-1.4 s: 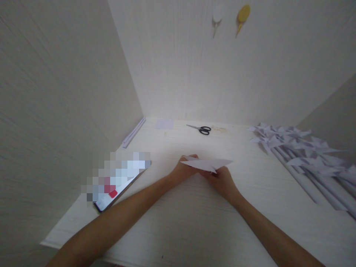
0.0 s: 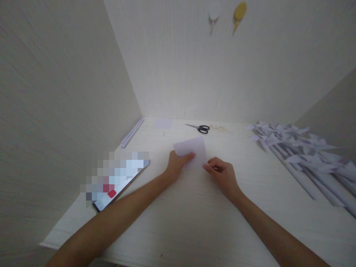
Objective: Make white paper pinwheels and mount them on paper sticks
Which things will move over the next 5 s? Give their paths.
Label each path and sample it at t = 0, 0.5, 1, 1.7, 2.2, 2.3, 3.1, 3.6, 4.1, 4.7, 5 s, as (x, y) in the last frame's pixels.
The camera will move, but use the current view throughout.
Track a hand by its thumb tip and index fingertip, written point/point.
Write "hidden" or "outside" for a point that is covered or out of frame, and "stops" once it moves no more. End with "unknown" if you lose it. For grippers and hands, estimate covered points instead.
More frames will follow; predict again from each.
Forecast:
white paper pinwheel sheet: (192, 151) (196, 160) (198, 160) (199, 162) (200, 164) (200, 165) (200, 163) (201, 164) (193, 153) (195, 154) (197, 154)
left hand: (195, 153)/(191, 150) (199, 160)/(195, 153) (199, 163)/(197, 158) (200, 166)/(199, 160) (199, 168)/(200, 163) (200, 167)/(200, 163) (200, 165)/(201, 162) (201, 165)/(201, 160) (195, 155)/(194, 150) (198, 157)/(197, 152) (200, 158)/(198, 154)
right hand: (204, 165)/(208, 172) (210, 169)/(205, 164) (208, 164)/(208, 167) (203, 164)/(204, 166) (203, 164)/(204, 167) (203, 165)/(204, 167) (204, 163)/(211, 158) (206, 164)/(214, 146) (206, 170)/(198, 170) (204, 161)/(205, 162) (203, 160)/(206, 164)

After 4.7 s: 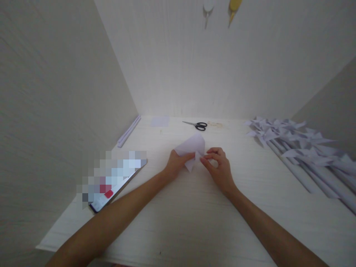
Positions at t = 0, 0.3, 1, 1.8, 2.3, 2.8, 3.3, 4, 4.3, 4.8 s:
white paper pinwheel sheet: (192, 151) (194, 151) (195, 152) (196, 153) (199, 161) (198, 171) (198, 177) (194, 156) stops
left hand: (195, 154)/(194, 149) (197, 155)/(196, 151) (198, 156)/(197, 152) (197, 158)/(195, 156) (199, 161)/(197, 163) (196, 169)/(197, 172) (198, 177)/(196, 175) (196, 155)/(196, 152) (198, 156)/(196, 153) (199, 157)/(197, 157)
right hand: (202, 158)/(202, 159) (201, 157)/(203, 161) (201, 157)/(204, 163) (202, 158)/(208, 161) (204, 162)/(215, 154) (204, 173)/(210, 159) (203, 179)/(207, 163) (196, 177)/(191, 180) (198, 168)/(196, 170) (202, 160)/(202, 161)

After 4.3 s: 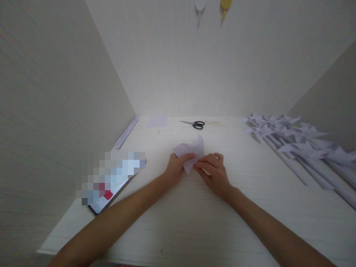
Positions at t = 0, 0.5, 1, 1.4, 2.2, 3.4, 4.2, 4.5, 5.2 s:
white paper pinwheel sheet: (191, 153) (192, 154) (193, 154) (195, 154) (196, 155) (196, 156) (198, 166) (198, 174) (199, 176)
left hand: (195, 154)/(193, 152) (196, 155)/(194, 155) (196, 155)/(195, 154) (197, 156)/(197, 156) (198, 158)/(198, 157) (197, 158)/(197, 158) (197, 161)/(200, 161) (200, 167)/(201, 170) (199, 173)/(198, 176)
right hand: (196, 166)/(195, 169) (200, 158)/(200, 159) (201, 159)/(200, 158) (202, 157)/(200, 157) (202, 158)/(201, 159) (201, 158)/(209, 149) (202, 168)/(207, 151) (204, 177)/(203, 157) (204, 178)/(201, 158)

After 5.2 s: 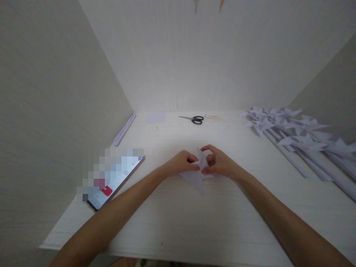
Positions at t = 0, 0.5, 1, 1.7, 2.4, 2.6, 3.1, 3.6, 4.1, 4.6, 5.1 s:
white paper pinwheel sheet: (199, 171) (199, 171) (192, 156) (193, 148) (195, 149) (195, 149) (196, 149) (197, 148) (199, 151) (199, 150) (202, 160)
left hand: (198, 168)/(198, 171) (198, 169)/(197, 171) (193, 152)/(193, 155) (192, 151)/(193, 152) (196, 153)/(197, 154) (196, 154)/(197, 154) (197, 154)/(196, 158) (195, 154)/(195, 158) (195, 155)/(198, 156) (196, 154)/(199, 154) (196, 161)/(199, 160)
right hand: (203, 173)/(200, 153) (203, 173)/(200, 154) (196, 169)/(197, 160) (199, 157)/(197, 159) (199, 153)/(200, 158) (199, 153)/(200, 158) (200, 153)/(202, 159) (200, 153)/(208, 147) (199, 155)/(209, 144) (199, 154)/(209, 145) (210, 136)/(212, 138)

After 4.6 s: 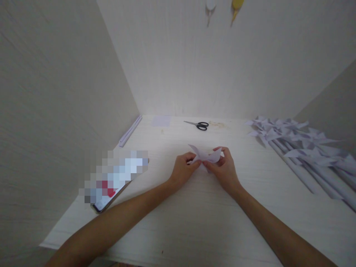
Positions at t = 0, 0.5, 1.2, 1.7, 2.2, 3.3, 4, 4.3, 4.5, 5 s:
white paper pinwheel sheet: (204, 156) (207, 167) (184, 185) (183, 186) hidden (198, 146) (203, 151) stops
small wooden toothpick: hidden hidden (162, 132) hidden hidden (223, 152) (206, 157) stops
left hand: (201, 161)/(203, 161) (202, 168)/(204, 167) (178, 176)/(186, 181) (179, 177)/(185, 182) unknown
right hand: (204, 161)/(215, 152) (215, 144)/(217, 145) (164, 132)/(165, 133) (165, 131)/(164, 132) (187, 134)/(187, 134) (225, 156)/(227, 156) (209, 159)/(209, 160) (209, 159)/(208, 160) (209, 159)/(208, 160) (208, 160)/(206, 161)

